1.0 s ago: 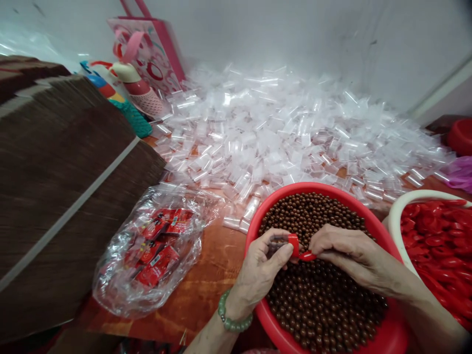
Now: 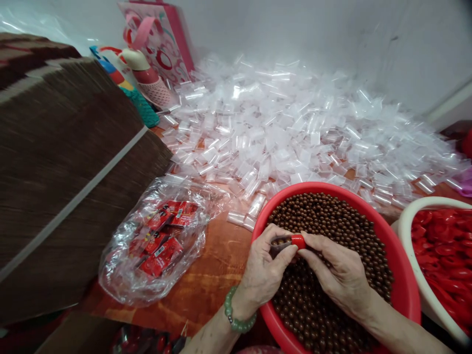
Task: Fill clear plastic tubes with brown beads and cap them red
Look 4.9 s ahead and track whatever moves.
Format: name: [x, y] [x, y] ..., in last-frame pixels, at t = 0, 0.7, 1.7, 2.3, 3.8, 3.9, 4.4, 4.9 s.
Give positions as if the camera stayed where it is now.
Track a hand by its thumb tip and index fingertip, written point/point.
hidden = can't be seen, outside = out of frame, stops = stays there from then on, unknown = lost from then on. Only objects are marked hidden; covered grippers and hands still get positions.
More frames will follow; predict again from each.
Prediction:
clear plastic tube: [282, 247] [290, 255] [286, 252] [284, 262] hidden hidden hidden hidden
red plastic cap: [298, 242] [299, 244] [287, 241] [288, 245] hidden hidden hidden hidden
left hand: [299, 244]/[296, 244] [311, 260]/[317, 253] [315, 257]/[319, 261] [288, 236]/[307, 252] unknown
right hand: [306, 251]/[297, 240] [305, 251]/[296, 241] [289, 267]/[284, 231] [286, 265]/[282, 230] [297, 244]/[292, 234] [297, 243]/[293, 234] [299, 243]/[294, 236] [294, 247]/[279, 228]

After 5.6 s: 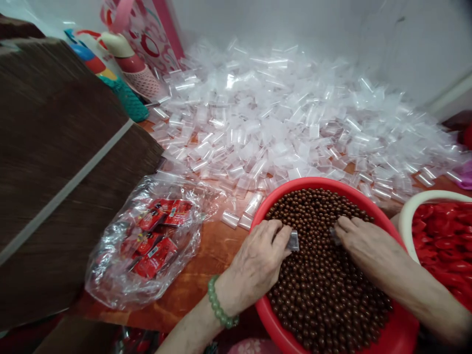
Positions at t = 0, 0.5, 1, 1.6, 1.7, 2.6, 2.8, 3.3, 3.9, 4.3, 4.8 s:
clear plastic tube: [336, 235] [310, 254] [319, 249] [310, 242] [308, 245] [304, 249] [303, 247] [298, 238] [294, 244] [295, 243] [295, 238]
clear plastic tube: [291, 241] [284, 237] [295, 245] hidden hidden hidden hidden [317, 247] [315, 256] [314, 254] [317, 247]
left hand: [286, 249]/[293, 231] [280, 242]/[286, 223] [299, 261]/[304, 234] [313, 253]/[318, 230] [314, 254]/[323, 241] [317, 268]/[317, 259] [318, 264]/[317, 258] [318, 261]/[317, 240] [316, 252]/[312, 249] [315, 254]/[311, 243] [314, 254]/[307, 236]
right hand: [351, 239]/[337, 239] [311, 265]/[298, 250] [323, 268]/[307, 242] [315, 256]/[303, 231] [314, 255]/[305, 232] [309, 261]/[313, 252] [309, 260]/[315, 251] [330, 260]/[329, 243] [307, 279]/[297, 227] [308, 277]/[296, 231] [334, 263]/[328, 265]

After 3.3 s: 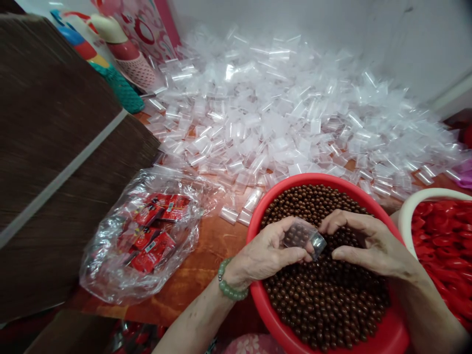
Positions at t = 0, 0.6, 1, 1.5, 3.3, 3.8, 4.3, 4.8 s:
clear plastic tube: [298, 234] [293, 239] [294, 239] [295, 234] [294, 234] [295, 234] [292, 229] [286, 234]
clear plastic tube: [317, 243] [315, 252] [314, 250] [317, 243] [317, 244] [317, 244] [317, 243] [311, 252]
left hand: [319, 257]/[317, 236] [316, 248]/[312, 245] [315, 250]/[310, 239] [315, 250]/[306, 231] [279, 206]/[312, 226] [279, 206]/[313, 228] [311, 240]/[309, 227] [313, 239]/[305, 234]
right hand: [330, 256]/[329, 239] [307, 274]/[298, 223] [308, 273]/[296, 226] [332, 258]/[326, 260] unknown

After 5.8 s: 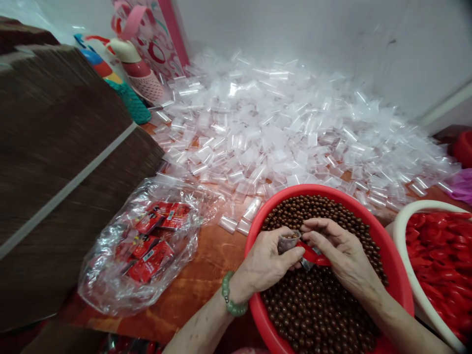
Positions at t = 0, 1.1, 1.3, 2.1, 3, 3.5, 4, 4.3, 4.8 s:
clear plastic tube: [288, 241] [288, 246] [287, 243] [283, 238] [287, 248] [291, 254] stops
red plastic cap: [310, 253] [305, 243] [305, 240] [301, 237] [302, 244] [298, 244] [301, 245] [295, 245] [292, 242]
left hand: [306, 251]/[304, 251] [304, 249]/[304, 248] [303, 246]/[306, 241] [307, 247]/[297, 246] [319, 263]/[288, 261] [313, 266]/[289, 262] [322, 274]/[309, 270] [321, 275]/[310, 276] [319, 273]/[301, 277]
right hand: [309, 233]/[301, 226] [309, 241]/[304, 236] [312, 238]/[305, 230] [307, 243]/[291, 225] [302, 251]/[292, 234] [303, 250]/[292, 234] [310, 251]/[297, 233] [305, 252]/[287, 236] [294, 277]/[287, 231]

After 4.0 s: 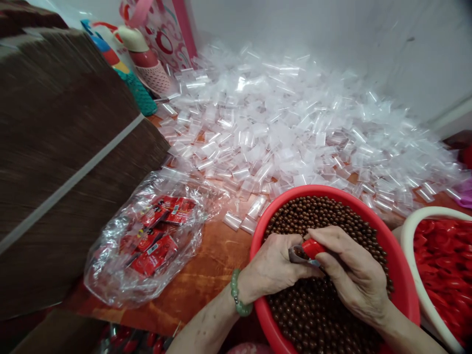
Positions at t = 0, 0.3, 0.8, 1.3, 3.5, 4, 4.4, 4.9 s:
clear plastic tube: [314, 263] [313, 263] [315, 259] hidden [314, 260] [301, 281] [302, 280] [310, 270]
red plastic cap: [312, 248] [305, 247] [302, 243] [297, 241] hidden hidden hidden hidden
left hand: [332, 278]/[317, 272] [331, 279]/[319, 278] [329, 276]/[309, 279] [330, 269]/[308, 272] unknown
right hand: [320, 254]/[310, 235] [314, 254]/[298, 238] [303, 279]/[297, 232] [295, 264]/[297, 225] [317, 265]/[307, 257] [300, 292]/[288, 277] [307, 310]/[288, 275] [314, 297]/[294, 264]

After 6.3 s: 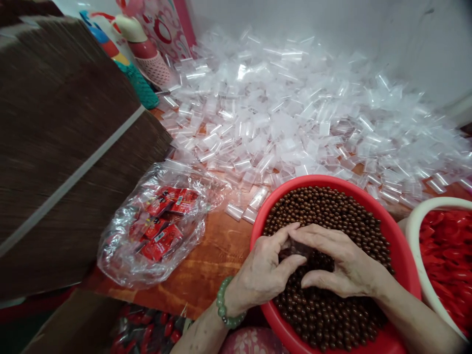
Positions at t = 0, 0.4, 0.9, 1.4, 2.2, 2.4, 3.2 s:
clear plastic tube: [296, 251] [299, 250] [303, 251] [304, 247] [297, 246] [296, 240] [298, 251]
left hand: [303, 258]/[308, 226] [302, 258]/[302, 220] [301, 261]/[300, 220] [305, 259]/[304, 220] [309, 255]/[308, 244] [313, 258]/[305, 239] [310, 268]/[310, 259]
right hand: [306, 286]/[292, 238] [316, 289]/[294, 236] [309, 272]/[298, 248] [312, 274]/[301, 225] [331, 249]/[319, 235] [336, 237]/[326, 228] [310, 241]/[295, 240]

